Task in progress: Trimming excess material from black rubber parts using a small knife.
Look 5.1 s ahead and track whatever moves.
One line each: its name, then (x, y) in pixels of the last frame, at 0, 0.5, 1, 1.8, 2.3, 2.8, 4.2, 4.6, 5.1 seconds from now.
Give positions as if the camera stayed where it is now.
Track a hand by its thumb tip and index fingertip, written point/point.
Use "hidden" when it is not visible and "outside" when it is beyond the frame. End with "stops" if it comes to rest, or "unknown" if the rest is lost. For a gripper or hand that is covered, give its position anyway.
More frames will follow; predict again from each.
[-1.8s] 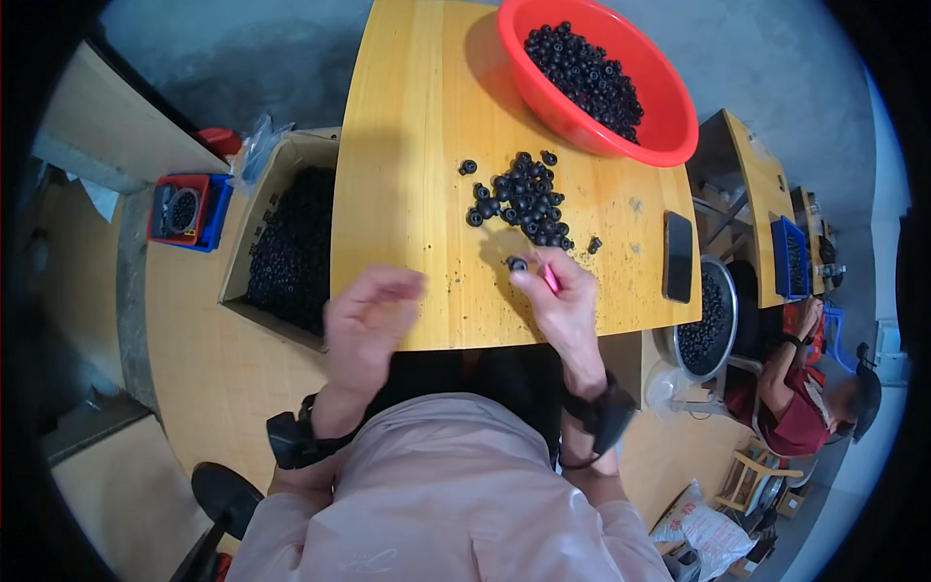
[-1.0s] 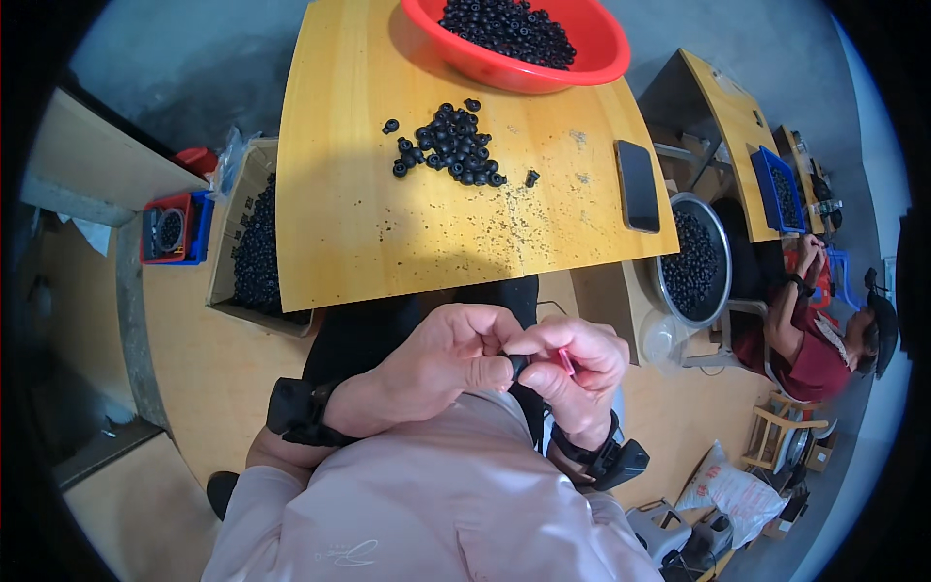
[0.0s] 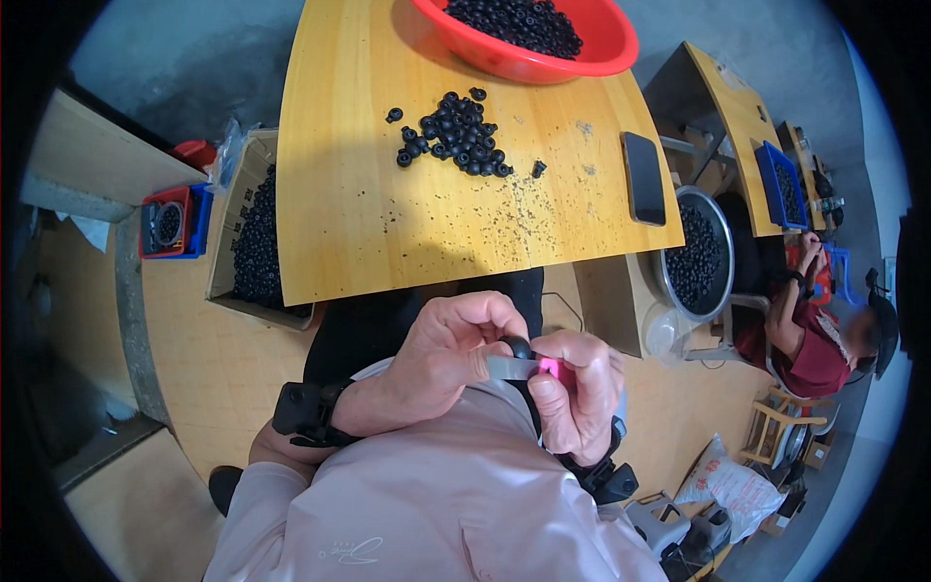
small knife with pink handle: (532, 368) (554, 281) (519, 227) (475, 165) (466, 164) (540, 304) (528, 350) (525, 352) (527, 287)
black rubber part: (516, 349) (503, 382) (450, 335) hidden hidden hidden hidden hidden hidden
black rubber part: hidden hidden hidden hidden hidden (486, 302) (498, 331) (501, 335) (490, 347)
left hand: (515, 359)/(519, 345) (509, 401)/(509, 378) (443, 342)/(453, 342) (271, 235)/(262, 210) (393, 279)/(395, 263) (474, 307)/(476, 279) (493, 338)/(505, 322) (496, 342)/(506, 332) (489, 375)/(493, 357)
right hand: (530, 371)/(547, 349) (570, 286)/(572, 285) (517, 265)/(522, 249) (481, 173)/(483, 152) (480, 170)/(483, 165) (476, 320)/(487, 290) (525, 359)/(535, 319) (517, 362)/(532, 326) (532, 301)/(537, 294)

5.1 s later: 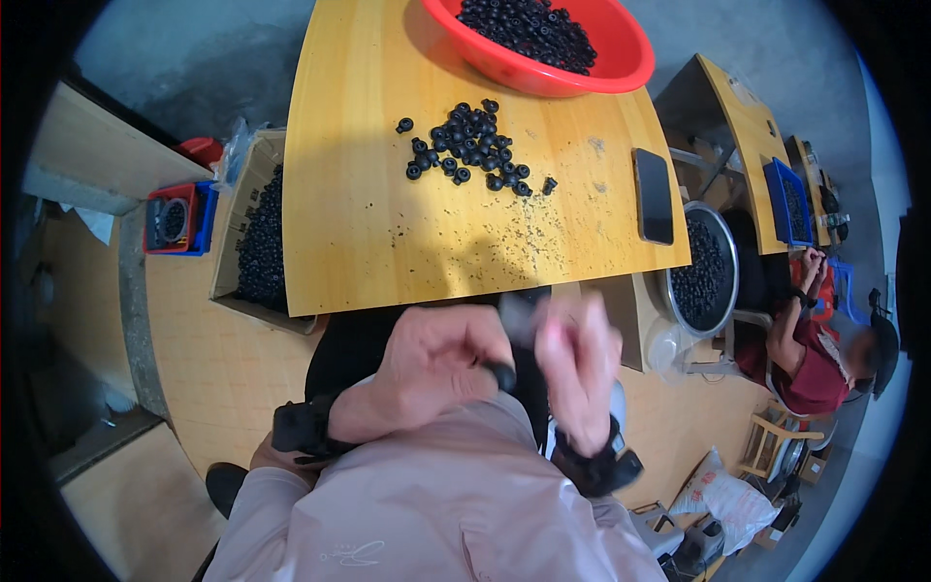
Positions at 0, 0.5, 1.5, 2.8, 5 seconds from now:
small knife with pink handle: (538, 311) (559, 308) (506, 196) (541, 342) (546, 332)
left hand: (498, 402)/(502, 383) (484, 379)/(490, 368) (259, 241)/(247, 230) (455, 333)/(486, 334) (486, 350)/(499, 340)
right hand: (542, 326)/(547, 318) (560, 320)/(541, 301) (505, 202)/(511, 183) (501, 344)/(489, 318) (523, 361)/(513, 306)

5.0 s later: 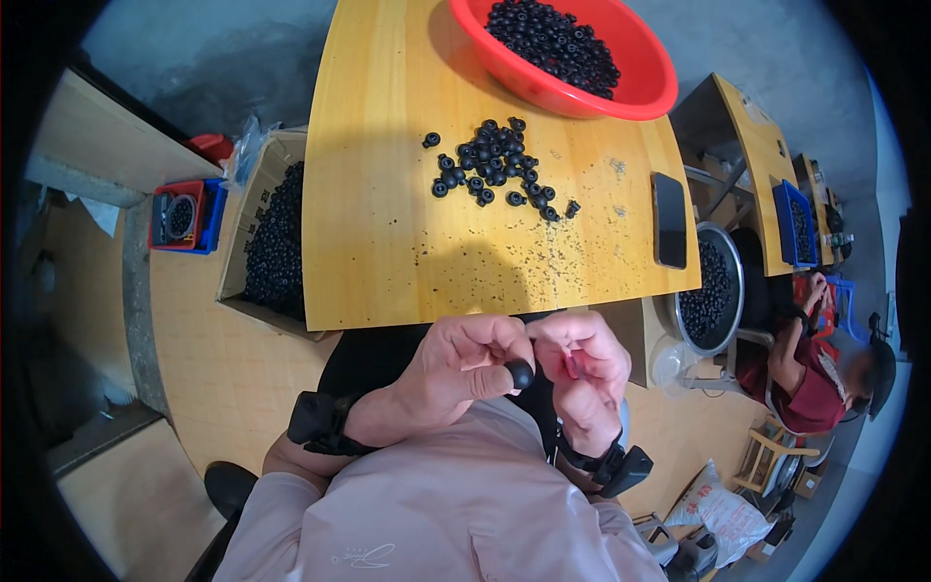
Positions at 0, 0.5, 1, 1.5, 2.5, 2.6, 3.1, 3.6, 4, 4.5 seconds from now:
small knife with pink handle: (573, 365) (547, 389) (549, 397) (574, 291) (552, 299) (558, 256) (570, 236) (549, 353) (554, 366) (579, 357)
black rubber part: (518, 374) (520, 374) (519, 384) (502, 400) (409, 360) (328, 308) hidden hidden hidden hidden
black rubber part: (548, 214) (548, 214) (548, 214) (548, 214) (548, 214) (548, 214) (539, 227) (499, 365) (509, 380) (520, 381)
left hand: (515, 381)/(524, 368) (515, 384)/(524, 371) (519, 398)/(516, 381) (504, 410)/(504, 401) (404, 372)/(420, 361) (310, 314)/(339, 302) (275, 274)/(269, 245) (488, 364)/(499, 351) (503, 384)/(512, 364) (506, 377)/(523, 360)
right hand: (550, 392)/(541, 339) (547, 401)/(546, 361) (546, 404)/(538, 374) (585, 293)/(577, 283) (518, 284)/(524, 294) (540, 255)/(545, 258) (537, 236)/(540, 220) (492, 381)/(500, 346) (513, 383)/(508, 363) (542, 368)/(520, 359)

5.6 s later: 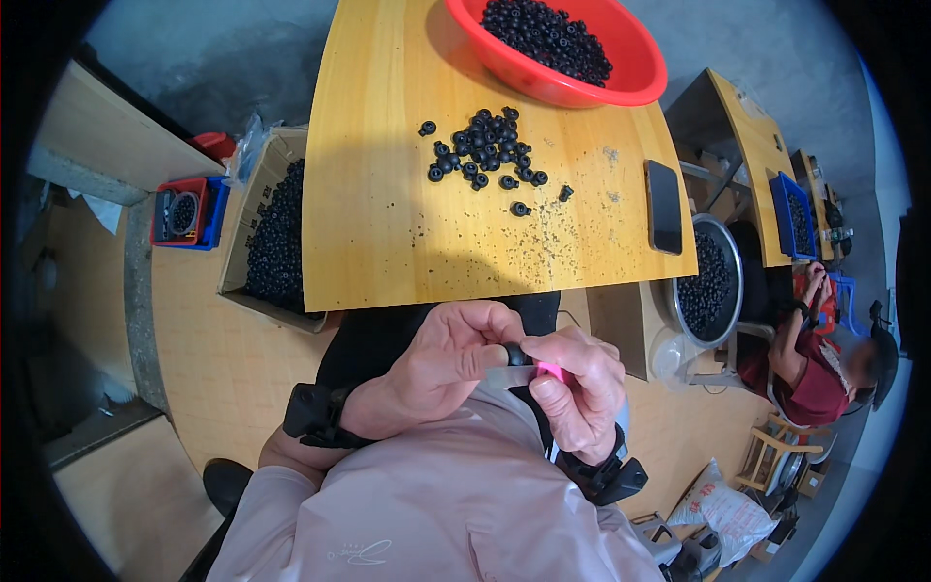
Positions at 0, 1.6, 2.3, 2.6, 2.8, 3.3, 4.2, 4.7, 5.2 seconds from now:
small knife with pink handle: (532, 372) (525, 349) (495, 300) (471, 352) (464, 366) (514, 208) (522, 370) (509, 438) (519, 427)
black rubber part: (515, 355) (489, 348) (447, 324) (423, 341) (294, 276) hidden hidden hidden hidden
black rubber part: (519, 208) (519, 208) (519, 208) (519, 208) (519, 208) (507, 253) (478, 357) (461, 405) (465, 399)
left hand: (496, 354)/(520, 353) (477, 350)/(488, 344) (447, 337)/(443, 334) (416, 349)/(421, 342) (287, 283)/(294, 264) (304, 291)/(297, 266) (471, 372)/(494, 352) (451, 439)/(449, 424) (462, 434)/(460, 419)
right hand: (531, 377)/(532, 345) (478, 361)/(489, 338) (482, 318)/(457, 311) (434, 348)/(430, 321) (431, 366)/(430, 341) (517, 217)/(525, 204) (474, 374)/(477, 347) (449, 434)/(456, 414) (461, 427)/(471, 408)

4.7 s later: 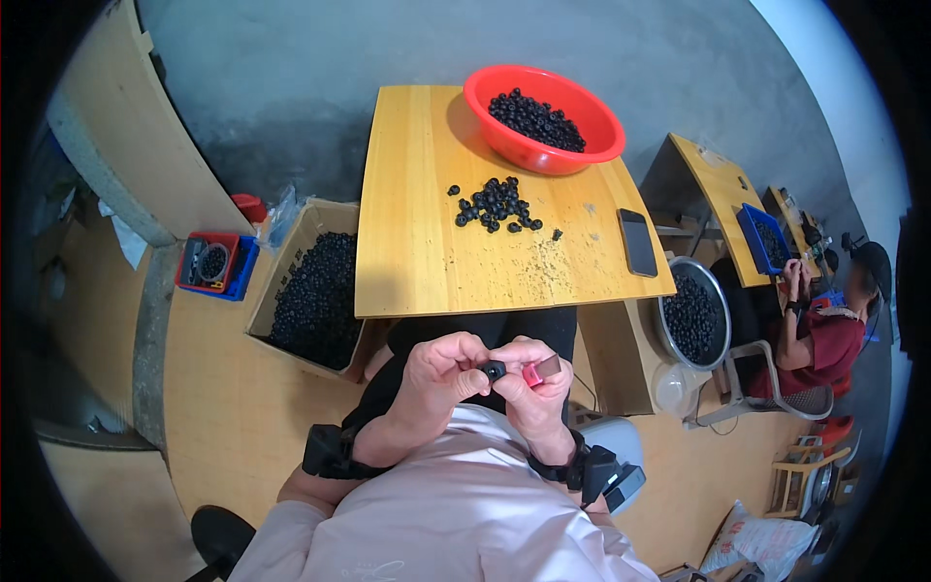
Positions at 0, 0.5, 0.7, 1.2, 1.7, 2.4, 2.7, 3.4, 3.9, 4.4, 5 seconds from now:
small knife with pink handle: (537, 372) (543, 372) (555, 359) (557, 332) (536, 326) (538, 312) (548, 304) (537, 296) (531, 292) (529, 297) (549, 273)
black rubber part: (493, 370) (497, 366) (508, 351) (512, 328) (504, 327) (511, 321) (517, 316) (513, 298) (516, 298) (519, 304) (518, 333)
left hand: (490, 375)/(487, 369) (499, 372)/(495, 366) (509, 358)/(507, 344) (512, 326)/(511, 315) (496, 310)/(506, 315) (500, 300)/(512, 305) (510, 296)/(517, 304) (512, 281)/(514, 289) (512, 284)/(515, 287) (513, 288)/(514, 290) (519, 319)/(517, 315)
right hand: (487, 378)/(494, 352) (495, 377)/(504, 355) (510, 360)/(518, 338) (513, 329)/(522, 310) (495, 326)/(507, 305) (512, 316)/(509, 292) (512, 310)/(518, 289) (540, 298)/(536, 276) (524, 298)/(529, 277) (521, 303)/(527, 283) (554, 275)/(550, 273)

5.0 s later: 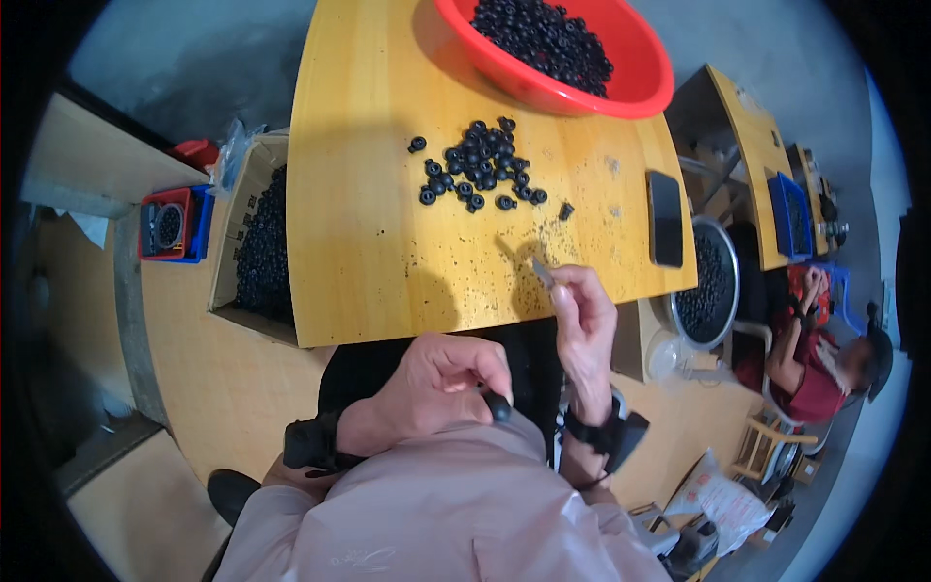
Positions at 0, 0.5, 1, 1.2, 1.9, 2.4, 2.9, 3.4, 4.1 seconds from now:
small knife with pink handle: (550, 281) (545, 352) (538, 249) (527, 257) (489, 339) (515, 267) (530, 226) (525, 347) (565, 347)
black rubber part: (498, 406) (491, 355) (271, 289) (318, 299) (440, 337) (290, 289) hidden hidden hidden
black rubber part: (505, 202) (505, 202) (505, 202) (505, 202) (505, 202) (505, 202) (502, 215) (477, 349) (512, 363)
left hand: (498, 414)/(497, 393) (489, 357)/(490, 351) (258, 300)/(287, 283) (307, 304)/(328, 293) (435, 340)/(447, 322) (281, 296)/(299, 276) (275, 271)/(275, 234) (476, 352)/(487, 332) (506, 361)/(512, 354)
right hand: (556, 284)/(551, 280) (505, 389)/(513, 334) (515, 243)/(519, 243) (490, 254)/(495, 240) (439, 351)/(441, 327) (481, 267)/(486, 262) (503, 228)/(509, 210) (475, 364)/(480, 327) (522, 360)/(511, 345)

